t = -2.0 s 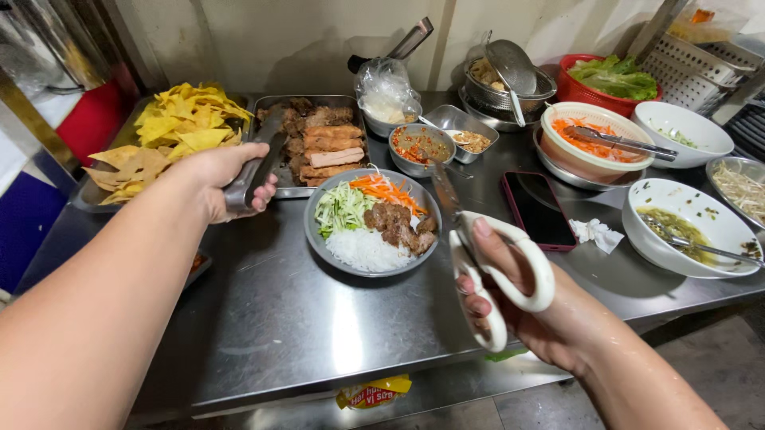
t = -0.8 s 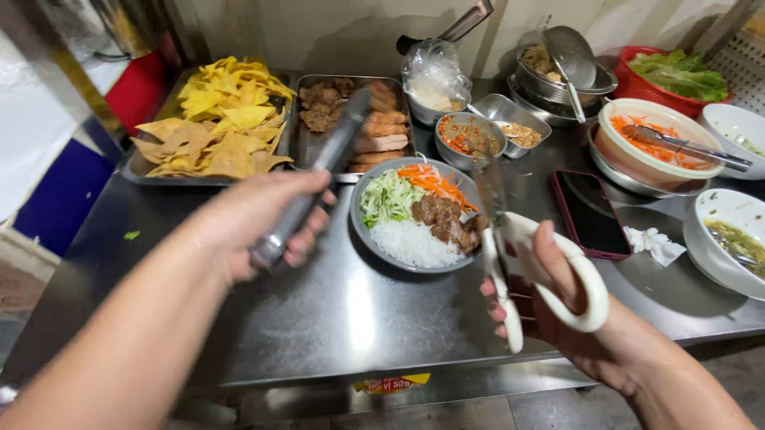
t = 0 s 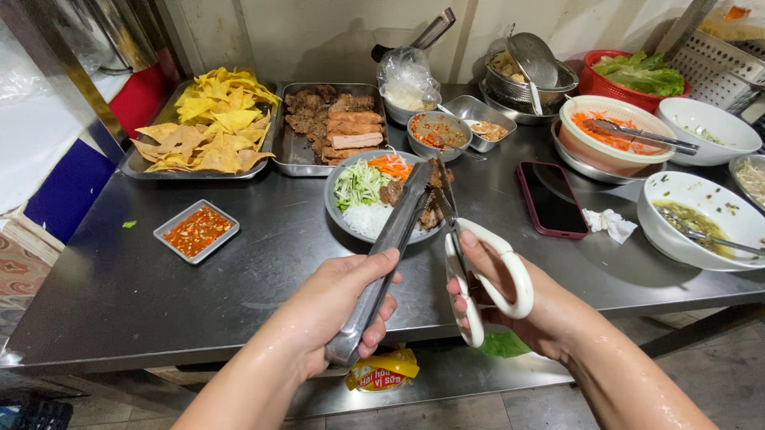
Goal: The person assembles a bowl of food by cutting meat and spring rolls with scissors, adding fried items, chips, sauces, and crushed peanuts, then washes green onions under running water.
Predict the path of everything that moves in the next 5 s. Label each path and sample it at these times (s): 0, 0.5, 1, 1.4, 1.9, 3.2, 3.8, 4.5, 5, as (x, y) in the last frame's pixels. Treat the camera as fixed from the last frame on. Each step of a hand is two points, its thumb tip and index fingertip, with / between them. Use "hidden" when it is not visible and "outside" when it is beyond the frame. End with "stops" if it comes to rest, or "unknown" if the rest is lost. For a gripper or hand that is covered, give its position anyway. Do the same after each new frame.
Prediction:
metal tongs: (382, 257) (385, 267) (347, 263) (339, 289) (324, 275) (343, 286) (349, 286) (299, 212) (307, 161)
white-handled scissors: (466, 248) (462, 252) (501, 240) (503, 237) (507, 253) (445, 254) (450, 268) (461, 238) (450, 234)
piece of grilled meat: (438, 174) (426, 193) (390, 176) (380, 196) (364, 181) (393, 199) (393, 197) hidden hidden
left hand: (392, 252)/(393, 281) (397, 261)/(393, 290) (353, 261)/(354, 291) (352, 278)/(351, 315) (332, 267)/(334, 300) (356, 295)/(333, 330) (363, 289)/(351, 319) (307, 224)/(294, 246) (305, 187)/(277, 190)
right hand: (464, 230)/(452, 264) (462, 232)/(452, 261) (495, 227)/(487, 256) (491, 250)/(497, 272) (510, 244)/(489, 265) (435, 267)/(434, 278) (439, 282)/(443, 282) (455, 254)/(457, 272) (440, 246)/(435, 258)

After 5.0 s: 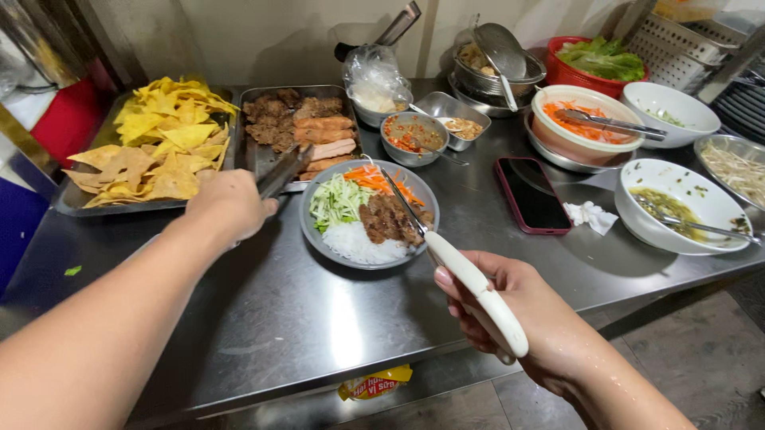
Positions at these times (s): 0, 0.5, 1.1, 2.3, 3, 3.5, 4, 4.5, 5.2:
metal tongs: (277, 177) (266, 186) (315, 300) (313, 339) (314, 344) (311, 345) (301, 344) (241, 264) (245, 181)
white-handled scissors: (445, 253) (428, 242) (419, 231) (400, 282) (400, 291) (398, 286) (393, 287) (425, 252) (388, 291)
spring roll: (331, 149) (327, 131) (368, 148) (356, 221) (357, 222) (356, 224) (349, 224) stops
left hand: (278, 205)/(246, 211) (279, 199)/(269, 209) (297, 298)/(343, 321) (315, 358)/(319, 384) (319, 364)/(319, 392) (313, 367)/(311, 397) (303, 363)/(299, 392) (246, 275)/(245, 302) (256, 189)/(239, 213)
right hand: (437, 270)/(430, 279) (443, 238)/(418, 261) (489, 235)/(399, 239) (418, 266)/(390, 296) (405, 282)/(399, 310) (405, 269)/(394, 307) (398, 278)/(395, 304) (417, 266)/(416, 270) (376, 310)/(377, 266)

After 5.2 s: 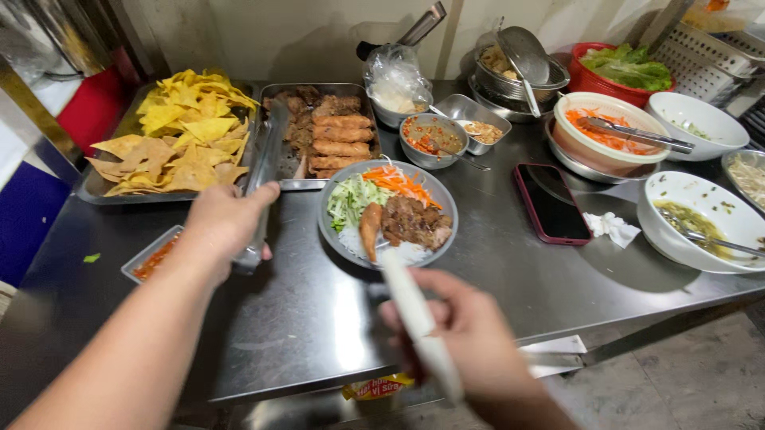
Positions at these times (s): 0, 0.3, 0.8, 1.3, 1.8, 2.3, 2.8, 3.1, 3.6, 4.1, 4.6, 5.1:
metal tongs: (263, 179) (263, 202) (288, 175) (280, 164) (272, 148) (449, 106) (506, 101) (514, 97) (528, 93) (571, 94) (583, 61) (541, 73)
white-handled scissors: (406, 299) (306, 284) (295, 263) (300, 258) (295, 255) (313, 238) stops
mesh strainer with white handle: (524, 55) (524, 55) (524, 55) (524, 55) (524, 55) (524, 55) (557, 42) (557, 43) (611, 45) (620, 49) stops
pale crispy fried roll: hidden hidden hidden hidden hidden hidden (509, 72) (509, 72) (509, 72) (509, 72) (509, 72) (486, 80)
left hand: (274, 187)/(256, 210) (271, 205)/(258, 225) (299, 206)/(269, 204) (292, 211)/(264, 201) (287, 175)/(255, 159) (455, 126)/(434, 112) (502, 96)/(514, 117) (509, 91)/(520, 110) (539, 96)/(532, 109) (595, 104)/(547, 112) (586, 111)/(534, 117) (559, 127)/(530, 134)
right hand: (392, 318)/(393, 271) (311, 312)/(327, 281) (309, 301)/(337, 249) (313, 296)/(342, 251) (304, 292)/(305, 299) (528, 106)/(563, 102) (568, 89)/(565, 100) (581, 92)/(585, 76) (634, 86)/(629, 90) (584, 89)/(566, 125) (581, 68)/(602, 85) (560, 82)/(559, 73)

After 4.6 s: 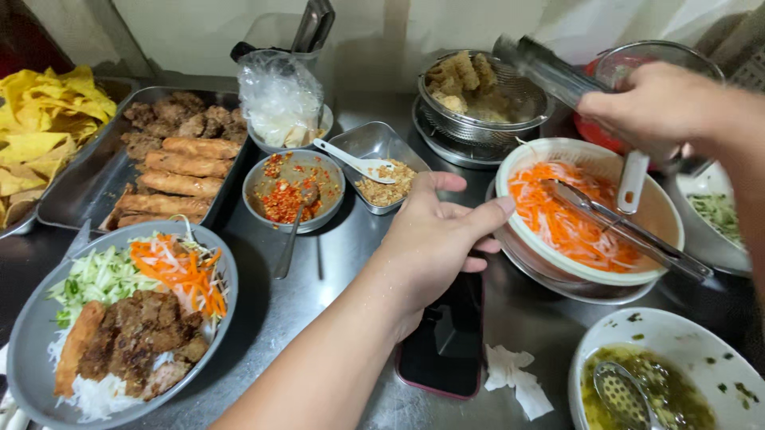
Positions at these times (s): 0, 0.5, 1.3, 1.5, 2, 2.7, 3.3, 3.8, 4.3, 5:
metal tongs: (586, 96) (540, 100) (594, 84) (595, 87) (254, 186) (159, 236) (23, 284) (47, 286) (322, 221) (520, 101)
gray bowl of noodles: (123, 322) (123, 322) (123, 322) (123, 322) (123, 322) (123, 322) (123, 322) (123, 322) (125, 323) (155, 299)
pale crispy fried roll: (451, 103) (450, 106) outside (380, 61) (128, 245) (72, 312) (63, 325) stops
left hand: (510, 201)/(461, 183) (482, 210)/(460, 205) (478, 237)/(469, 239) (471, 264)/(461, 265) outside outside (60, 330)/(81, 350) (63, 320)/(83, 334) (86, 337)/(112, 339) (142, 359)/(180, 331)
right hand: (578, 106)/(614, 134) (562, 118)/(570, 101) (655, 119)/(582, 136) (650, 119)/(556, 136) (313, 202)/(317, 157) (210, 226)/(173, 161) (88, 300)/(161, 267) (82, 301)/(174, 282) (281, 206)/(327, 227) (500, 108)/(524, 112)

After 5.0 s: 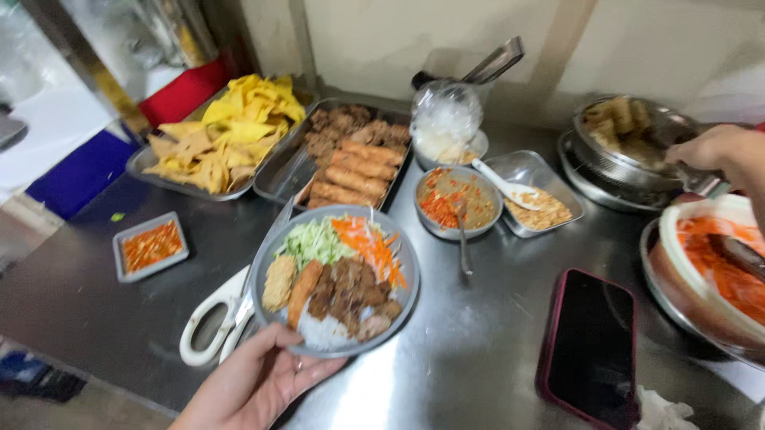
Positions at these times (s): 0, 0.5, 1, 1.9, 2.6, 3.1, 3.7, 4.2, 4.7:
metal tongs: (675, 153) hidden hidden hidden hidden hidden (680, 172) stops
yellow fried chip: hidden hidden hidden (332, 165) (309, 159) (346, 136) (440, 310) (408, 280) (599, 307)
yellow fried chip: hidden hidden hidden hidden (342, 165) (395, 164) (499, 309) (420, 301) (584, 347)
left hand: (301, 329)/(322, 312) (204, 297)/(220, 301) (175, 178)/(174, 171) (236, 158)/(227, 145) (233, 155)/(229, 152) (219, 116)/(229, 121) (346, 314)/(337, 305) (309, 295)/(295, 276) (293, 286)/(289, 271)
right hand: (650, 157)/(677, 164) (504, 98)/(516, 72) (231, 181)/(256, 175) (283, 168)/(306, 171) (266, 156)/(277, 162) (286, 161)/(292, 163) (400, 331)/(412, 337) (321, 339)/(341, 342) (354, 356)/(368, 364)

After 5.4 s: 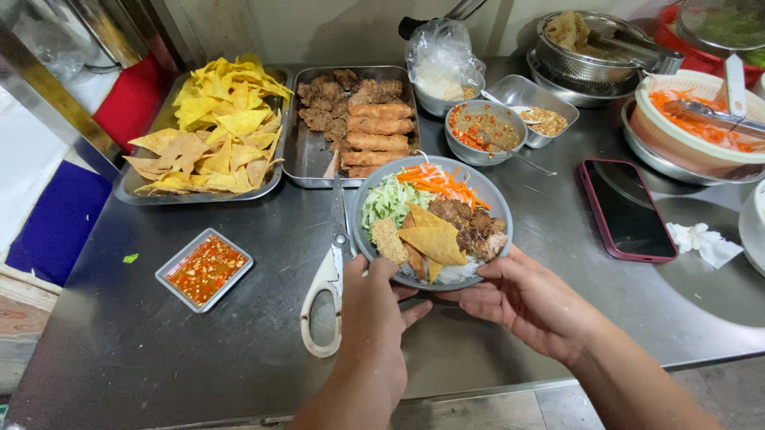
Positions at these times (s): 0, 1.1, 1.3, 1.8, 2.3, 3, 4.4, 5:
gray bowl of noodles: (432, 222) (506, 137) (620, 163) outside (744, 229) (718, 211) (736, 203) (609, 147)
left hand: (389, 260)/(388, 254) (421, 110)/(476, 120) (523, 124)/(578, 140) (714, 212)/(735, 219) (696, 212)/(692, 208) (678, 195)/(675, 192) (687, 186)/(688, 187) (551, 130)/(563, 125)
right hand: (484, 263)/(469, 246) (629, 207)/(585, 189) outside outside outside outside outside outside

